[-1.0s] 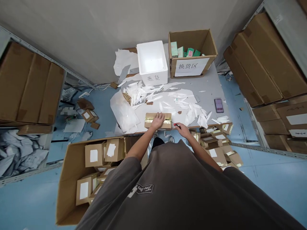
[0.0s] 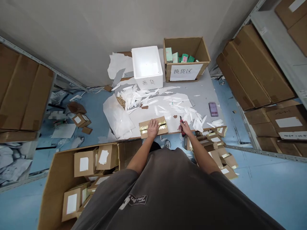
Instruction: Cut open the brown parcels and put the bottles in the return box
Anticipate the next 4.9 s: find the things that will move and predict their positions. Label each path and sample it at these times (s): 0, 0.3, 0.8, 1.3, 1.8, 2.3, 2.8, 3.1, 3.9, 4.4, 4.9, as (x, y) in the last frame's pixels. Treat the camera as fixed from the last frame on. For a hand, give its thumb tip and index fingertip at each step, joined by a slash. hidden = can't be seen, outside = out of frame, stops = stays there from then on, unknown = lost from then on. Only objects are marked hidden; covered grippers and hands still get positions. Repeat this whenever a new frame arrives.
brown cardboard parcel: (153, 127) (154, 128) (153, 127) (145, 122) (144, 122) (146, 124) (145, 121) (147, 121) (136, 120) (132, 123) (131, 121)
red and black utility knife: (182, 126) (177, 122) stops
green and pink product carton: hidden hidden hidden (146, 121) (146, 121) (146, 121) (146, 121) (148, 120) (146, 111) (160, 118) (162, 122)
left hand: (159, 125)/(158, 120) (159, 125)/(158, 121) (156, 124)/(151, 119) (135, 125)/(132, 120) (141, 129)/(142, 125) (149, 134)/(147, 131) (149, 135)/(145, 127) (148, 135)/(146, 134) (136, 134)/(134, 133) (132, 136)/(134, 132) (161, 126)/(159, 117)
right hand: (180, 121)/(182, 123) (177, 118)/(177, 119) (160, 129)/(165, 124) (147, 114)/(153, 108) (151, 121)/(154, 113) (156, 121)/(158, 119) (145, 125)/(145, 121) (141, 123)/(147, 113) (144, 113)/(151, 103) (158, 123)/(161, 115) (161, 128)/(164, 119)

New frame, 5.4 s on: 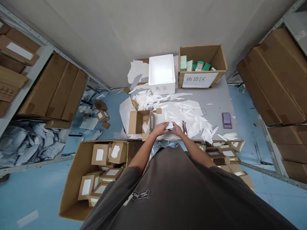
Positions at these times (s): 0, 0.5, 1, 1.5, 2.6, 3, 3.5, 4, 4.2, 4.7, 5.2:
green and pink product carton: (170, 127) (170, 126) (168, 127) (167, 126) (163, 129) (145, 134) stops
light blue bottle: hidden hidden hidden (168, 126) (168, 123) (169, 114) (161, 107) stops
left hand: (167, 129)/(169, 122) (168, 125)/(172, 122) (166, 132)/(172, 122) (168, 132)/(169, 123) (171, 132)/(171, 122) (170, 127)/(162, 108) (163, 123)/(157, 102) (163, 123)/(154, 100) stops
right hand: (170, 131)/(169, 123) (170, 131)/(170, 122) (169, 131)/(169, 123) (174, 125)/(172, 124) (170, 123)/(171, 117) (170, 105)/(175, 100) (157, 115)/(166, 99) stops

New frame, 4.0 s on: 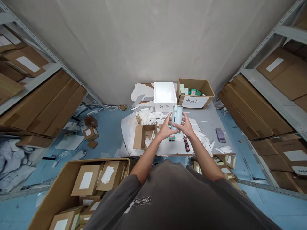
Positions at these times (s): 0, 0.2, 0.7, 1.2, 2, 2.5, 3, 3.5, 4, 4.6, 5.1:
green and pink product carton: (172, 136) (172, 136) (172, 136) (172, 136) (172, 128) (172, 126) (173, 131) (173, 135) (173, 136) (174, 140) (174, 140)
light blue bottle: (177, 118) (177, 118) (176, 117) (177, 117) (173, 123) (182, 125) (183, 114) (177, 125) (176, 134) (174, 138) (174, 139)
left hand: (179, 131)/(170, 112) (178, 131)/(172, 113) (179, 130)/(170, 112) (180, 130)/(171, 111) (177, 132)/(171, 116) (174, 129)/(172, 123) (171, 129)/(173, 126) (173, 139)/(175, 138) (170, 138)/(171, 133) (175, 140)/(176, 134) (170, 136)/(169, 134)
right hand: (174, 125)/(180, 111) (174, 125)/(180, 111) (174, 125)/(179, 111) (175, 124)/(179, 111) (171, 126)/(175, 117) (181, 124)/(185, 121) (183, 112)/(185, 111) (176, 125)/(179, 120) (173, 138)/(176, 130) (176, 142)/(177, 136) (177, 143)/(179, 136)

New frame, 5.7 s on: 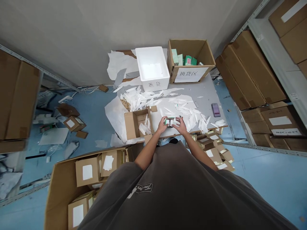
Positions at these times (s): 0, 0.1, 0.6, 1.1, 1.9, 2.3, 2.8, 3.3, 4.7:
brown cardboard parcel: (138, 125) (138, 125) (138, 125) (138, 125) (138, 125) (138, 125) (140, 124) (146, 124) (240, 137)
green and pink product carton: (170, 122) (169, 122) (169, 124) (169, 123) (181, 69) (185, 60) (198, 61) stops
left hand: (169, 124)/(169, 118) (168, 125)/(169, 119) (167, 127)/(170, 124) (170, 126)/(165, 120) (187, 67)/(181, 63) (187, 55)/(182, 50) (144, 116)/(145, 111) (143, 138)/(145, 137) (231, 148)/(233, 150)
right hand: (172, 125)/(173, 119) (172, 124)/(174, 118) (171, 127)/(170, 125) (170, 126)/(172, 119) (189, 67)/(190, 61) (195, 57)/(198, 52) (156, 96)/(153, 89) (156, 137)/(152, 131) (240, 157)/(237, 157)

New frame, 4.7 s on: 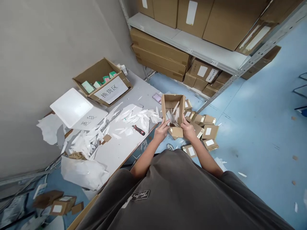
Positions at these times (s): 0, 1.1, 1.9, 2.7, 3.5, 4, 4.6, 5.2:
brown cardboard parcel: (173, 112) (125, 134) (118, 144) (120, 141) (119, 140) (118, 142) (114, 142) (110, 150)
left hand: (166, 127)/(171, 128) (126, 148)/(117, 144) (123, 158)/(126, 155) (123, 156)/(121, 151) (124, 149)/(119, 144) (126, 148)/(118, 144) (115, 152)/(111, 149) (105, 160)/(104, 159)
right hand: (182, 127)/(180, 129) (143, 137)/(141, 138) (132, 146)/(127, 140) (134, 146)/(133, 143) (128, 145)/(129, 137) (128, 152)/(126, 144) (124, 144)/(128, 139) (122, 161)/(118, 156)

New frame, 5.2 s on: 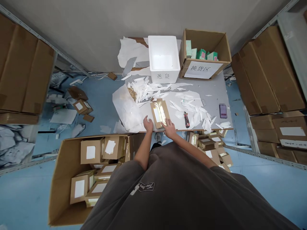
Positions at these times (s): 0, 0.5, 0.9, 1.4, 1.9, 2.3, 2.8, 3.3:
red and black utility knife: (187, 119) (187, 116) (187, 114) (161, 107) (160, 107) (169, 112) (180, 118) (178, 113)
left hand: (152, 117)/(148, 114) (162, 122)/(158, 110) (165, 120)/(159, 108) (163, 121)/(160, 108) (163, 121)/(160, 109) (163, 120)/(159, 109) (165, 121)/(159, 109) (165, 125)/(168, 119)
right hand: (162, 130)/(161, 124) (185, 117)/(185, 116) (183, 114)/(186, 112) (161, 108)/(163, 107) (159, 114)/(162, 108) (168, 124)/(169, 121) (177, 120)/(180, 120) (173, 117)/(177, 115)

